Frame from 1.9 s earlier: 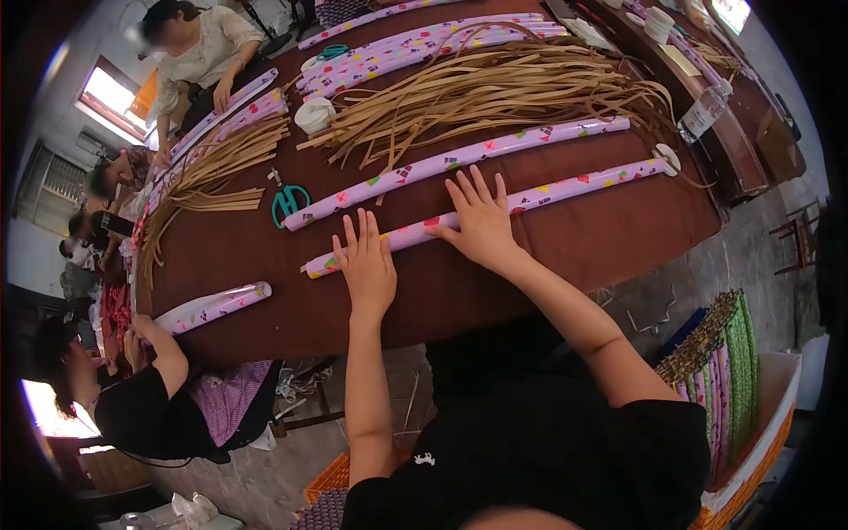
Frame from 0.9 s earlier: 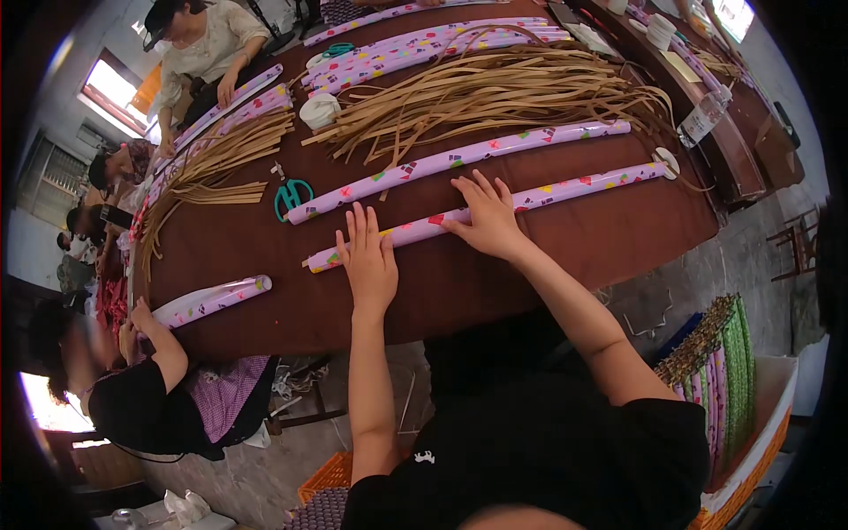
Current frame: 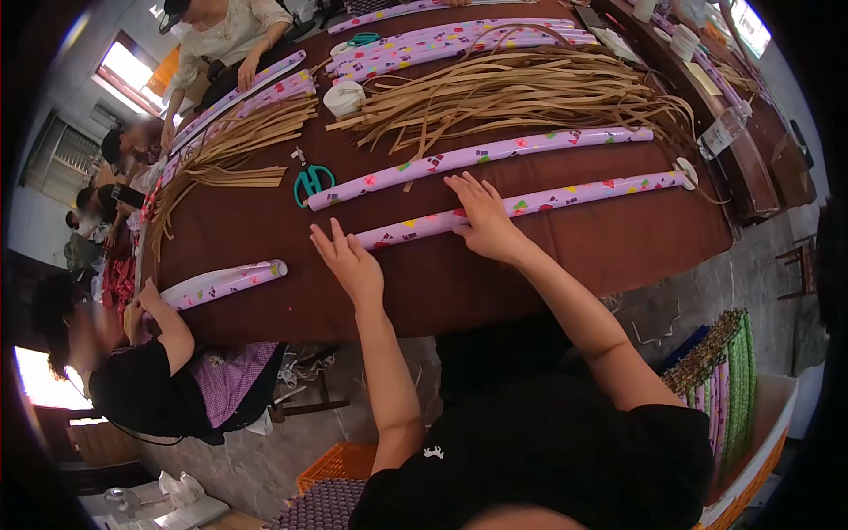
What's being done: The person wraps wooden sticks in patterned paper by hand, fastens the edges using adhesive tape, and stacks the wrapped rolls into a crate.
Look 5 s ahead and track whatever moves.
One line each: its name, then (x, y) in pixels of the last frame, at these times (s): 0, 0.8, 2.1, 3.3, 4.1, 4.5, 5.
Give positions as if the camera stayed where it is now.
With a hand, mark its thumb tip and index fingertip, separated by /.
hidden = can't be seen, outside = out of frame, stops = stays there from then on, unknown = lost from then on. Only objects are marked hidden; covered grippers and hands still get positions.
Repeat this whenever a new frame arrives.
purple patterned paper roll: (488, 212) (484, 213) (488, 209) (499, 206) (492, 207) (499, 206) (524, 200)
left hand: (351, 235)/(336, 217) (332, 241)/(310, 235) (339, 247)/(316, 232) (338, 247)/(325, 232) stops
right hand: (456, 226)/(450, 180) (360, 289)/(342, 243) (492, 226)/(510, 182) (517, 202)/(523, 162) (521, 203)/(525, 159) (452, 248)/(453, 197) (626, 199)/(641, 165)

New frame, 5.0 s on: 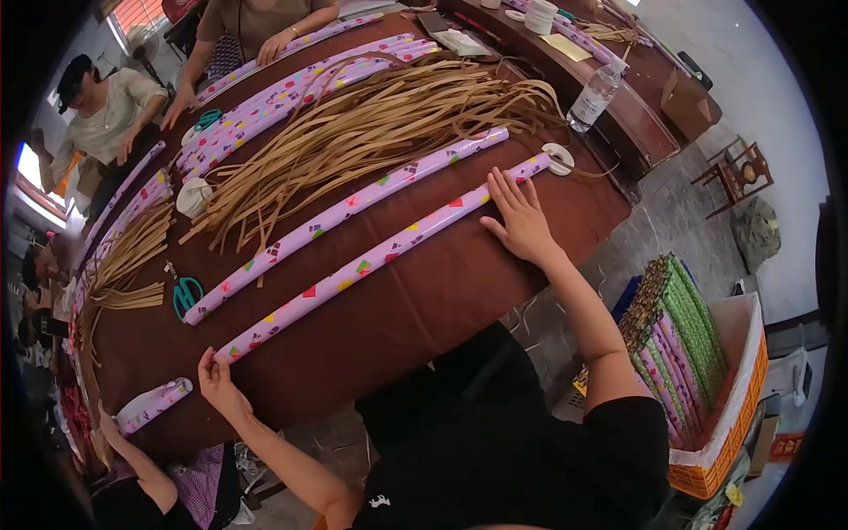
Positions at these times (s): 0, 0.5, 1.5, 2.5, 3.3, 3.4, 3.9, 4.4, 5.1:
purple patterned paper roll: (364, 265) (381, 255) (384, 252) (391, 248) (373, 262) stops
purple patterned paper roll: (339, 212) (339, 212) (339, 212) (339, 212) (332, 210) (335, 208) (337, 227) (357, 233) (370, 238)
left hand: (219, 356)/(210, 347) (215, 362)/(205, 353) (216, 361)/(206, 352) (216, 362)/(206, 352) (226, 365)/(210, 345) (252, 346)/(238, 328) (242, 294)/(236, 269) (240, 317)/(234, 293) (237, 331)/(240, 303)
right hand: (483, 219)/(492, 177) (527, 181)/(542, 149) (442, 217)/(451, 239) (471, 201)/(480, 227) (413, 190)/(401, 165) (407, 191)/(398, 167) (430, 191)/(416, 162) (374, 243)/(386, 202) (437, 206)/(415, 188)

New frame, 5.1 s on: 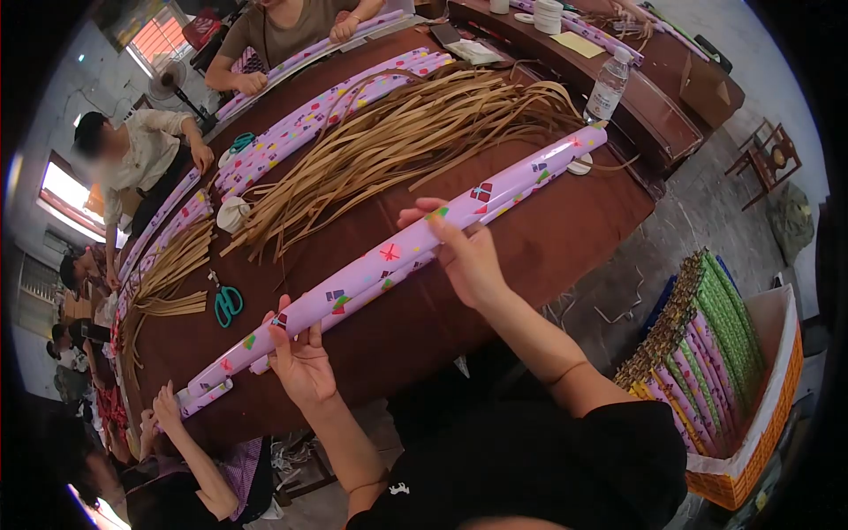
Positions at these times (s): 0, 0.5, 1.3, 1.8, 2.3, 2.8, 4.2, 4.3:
purple patterned paper roll: (404, 246) (423, 239) (350, 300) (327, 304) (319, 317) (262, 401) (411, 317) (408, 319)
left hand: (267, 332)/(271, 308) (246, 343)/(254, 318) (275, 345)/(266, 324) (225, 374)/(204, 357) (207, 395)/(204, 368) (201, 421)/(204, 419) (319, 361)/(332, 359) (314, 361)/(325, 358)
right hand: (437, 217)/(419, 202) (628, 132)/(593, 117) (488, 203)/(473, 186) (568, 164)/(545, 150) (556, 168)/(533, 154) (484, 236)/(424, 209) (527, 211)/(513, 178) (507, 213)/(489, 184)

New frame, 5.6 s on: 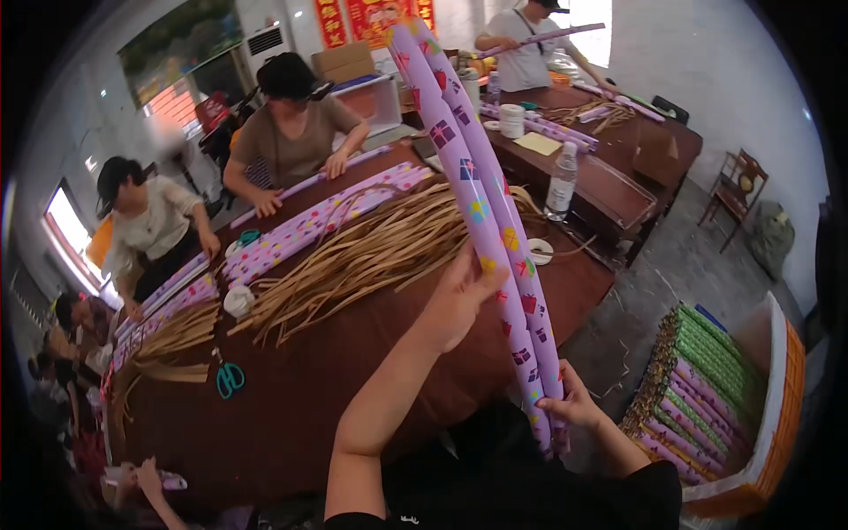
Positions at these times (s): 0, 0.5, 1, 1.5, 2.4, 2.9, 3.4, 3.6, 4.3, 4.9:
purple patterned paper roll: (510, 236) (576, 246) (578, 233) (581, 234) (660, 401) (700, 431) (705, 422) (707, 419) hidden hidden
purple patterned paper roll: (485, 238) (561, 239) (560, 227) (563, 228) (658, 390) (703, 419) (708, 412) (711, 411) hidden hidden
left hand: (504, 267)/(495, 229) (583, 288)/(567, 241) (584, 288)/(558, 244) (586, 288)/(570, 260) (547, 329)/(555, 330) (540, 324)/(549, 327) (540, 323)/(548, 325) (547, 331)/(556, 332) (547, 334)/(556, 336) (410, 336)/(420, 333)
right hand: (537, 405)/(541, 372) (546, 405)/(553, 377) (549, 403)/(549, 381) (538, 412)/(549, 377) (648, 388)/(649, 390) (709, 412)/(706, 420) (700, 411)/(710, 414) (698, 394)/(708, 392) (624, 357)/(638, 341) (483, 377)/(482, 364)

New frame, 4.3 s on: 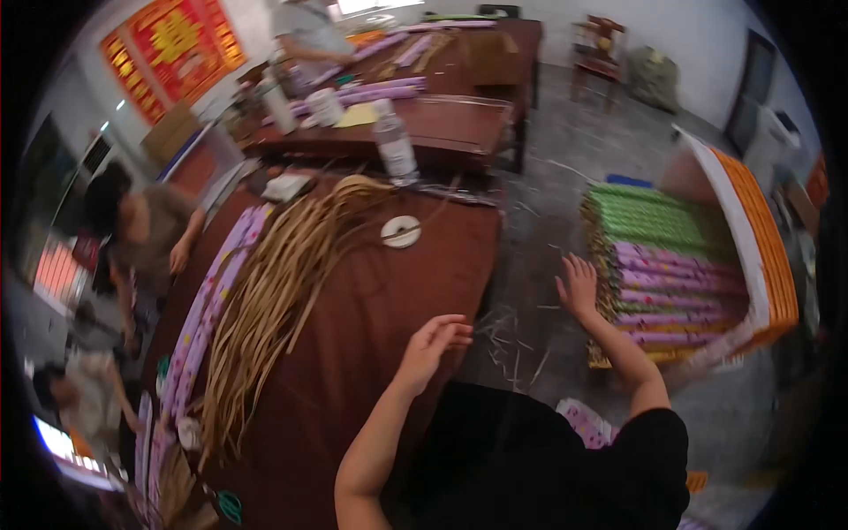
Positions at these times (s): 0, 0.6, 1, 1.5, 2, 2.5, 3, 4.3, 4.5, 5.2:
purple patterned paper roll: hidden hidden hidden hidden hidden hidden hidden (218, 503) (209, 438) (312, 455)
left hand: (452, 325)/(464, 319) (325, 399)/(332, 389) (328, 528)/(327, 519) outside unknown
right hand: (558, 280)/(563, 257) (336, 518)/(315, 524) outside outside outside outside outside outside (244, 475)/(237, 493) (304, 461)/(298, 461)

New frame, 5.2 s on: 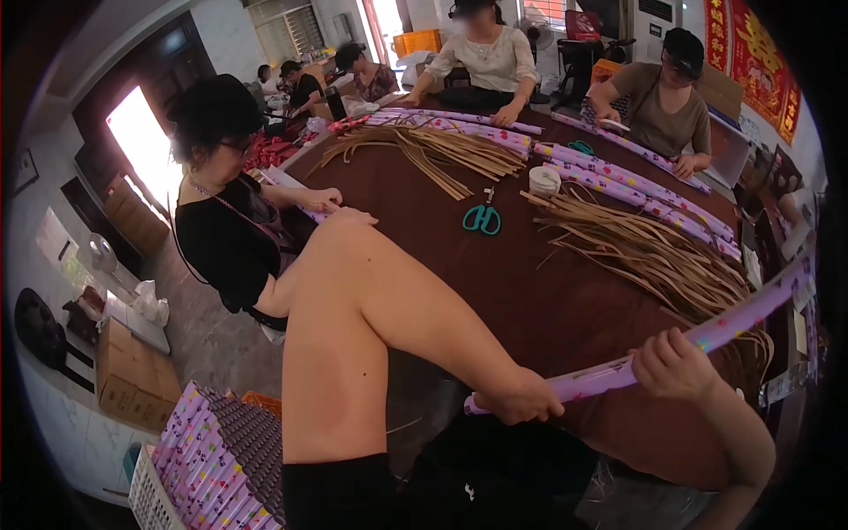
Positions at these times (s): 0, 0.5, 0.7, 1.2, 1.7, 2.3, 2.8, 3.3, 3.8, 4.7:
purple patterned paper roll: (649, 364) (647, 390) (653, 384) (674, 389) (669, 397) (661, 401) (656, 402) (658, 401) (652, 396) (616, 378)
white adhesive tape roll: hidden (737, 405) (737, 405) (737, 405) (737, 405) (737, 405) (737, 405) (737, 403) (770, 350) (571, 311)
left hand: (493, 398)/(512, 400) (601, 382)/(624, 362) (612, 371)/(631, 350) (610, 356)/(622, 344) (598, 345)/(614, 335) (573, 366)/(588, 351) (583, 370)/(603, 352) (584, 370)/(601, 350) (584, 371)/(595, 354) (576, 379)/(589, 356)
right hand: (645, 356)/(648, 351) (662, 385)/(670, 387) (661, 390)/(665, 390) (648, 391)/(666, 377) (669, 421)/(686, 414) (661, 425)/(678, 412) (699, 406)/(708, 404) (729, 409)/(737, 407) (776, 330)/(769, 343) (583, 286)/(555, 303)

